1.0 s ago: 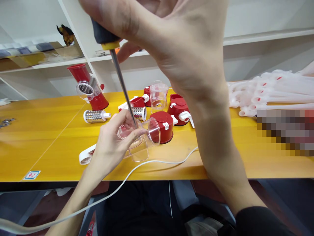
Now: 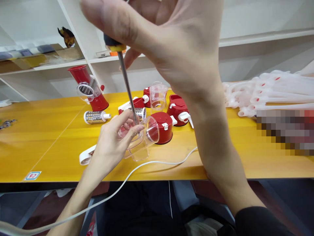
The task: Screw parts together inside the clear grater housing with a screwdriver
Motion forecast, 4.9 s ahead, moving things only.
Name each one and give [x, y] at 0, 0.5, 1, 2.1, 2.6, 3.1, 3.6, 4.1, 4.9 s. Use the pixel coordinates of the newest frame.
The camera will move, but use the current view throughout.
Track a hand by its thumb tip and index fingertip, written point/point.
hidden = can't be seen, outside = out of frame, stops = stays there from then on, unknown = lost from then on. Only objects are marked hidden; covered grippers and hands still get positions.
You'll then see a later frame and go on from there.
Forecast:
black and yellow screwdriver: [123, 68] [132, 65] [134, 62] [130, 65] [128, 61] [124, 58] [132, 55] [143, 39] hidden
left hand: [143, 126]/[136, 127] [141, 126]/[139, 120] [141, 128]/[139, 125] [142, 127]/[142, 125] [140, 126]/[140, 128] [140, 126]/[138, 130] [138, 124]/[140, 124] [140, 129]/[138, 123] [99, 108]/[105, 118]

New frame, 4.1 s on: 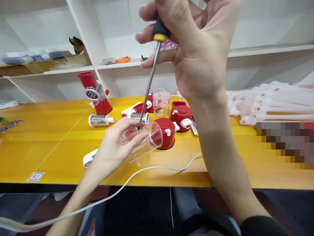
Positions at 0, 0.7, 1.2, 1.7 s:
clear plastic grater housing: [140, 142] [142, 144] [142, 144] [139, 133]
left hand: [146, 134]/[144, 128] [107, 112]/[112, 122] [129, 127]/[129, 127] [137, 145]/[134, 114]

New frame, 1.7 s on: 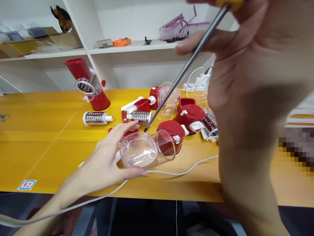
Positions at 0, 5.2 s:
left hand: [143, 168]/[137, 122] [150, 167]/[156, 129]

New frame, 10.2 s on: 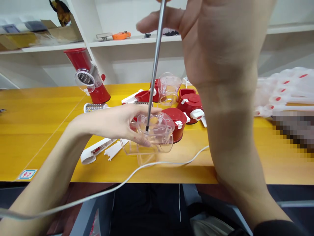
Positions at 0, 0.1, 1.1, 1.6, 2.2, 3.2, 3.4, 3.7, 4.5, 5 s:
black and yellow screwdriver: hidden [165, 42] [162, 44] [160, 39] [160, 38] [158, 39] [158, 39] [161, 36] [157, 39] [156, 38]
left hand: [154, 144]/[161, 111] [154, 143]/[162, 112] [150, 130]/[160, 107] [150, 130]/[161, 109] [150, 132]/[160, 109] stops

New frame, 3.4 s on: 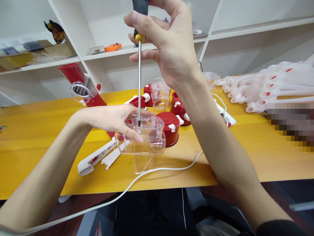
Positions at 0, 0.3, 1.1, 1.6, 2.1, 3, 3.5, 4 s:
black and yellow screwdriver: [140, 54] [140, 52] [139, 54] [138, 53] [139, 52] [136, 53] [131, 59] [123, 58]
left hand: [142, 139]/[153, 115] [143, 141]/[154, 114] [143, 140]/[153, 117] [143, 140]/[153, 118] [142, 140]/[154, 116] [144, 142]/[155, 115] [150, 143]/[148, 105] [146, 122]/[133, 124]
right hand: [129, 7]/[139, 1] outside [135, 6]/[135, 1] outside outside outside unknown

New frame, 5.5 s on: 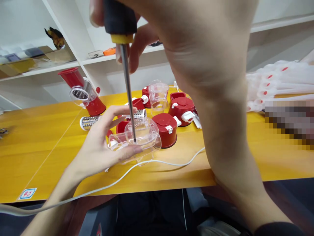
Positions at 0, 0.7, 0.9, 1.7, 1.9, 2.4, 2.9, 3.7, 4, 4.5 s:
black and yellow screwdriver: [125, 64] [130, 60] [129, 63] [171, 33] [181, 32] [178, 47] [187, 66] [193, 56] [203, 49] [198, 57]
left hand: [144, 146]/[135, 115] [144, 148]/[137, 121] [144, 149]/[139, 122] [149, 149]/[136, 115] [144, 147]/[140, 112] [139, 149]/[140, 116] [137, 149]/[139, 118] [141, 145]/[141, 120] [144, 144]/[141, 122] [142, 143]/[142, 118]

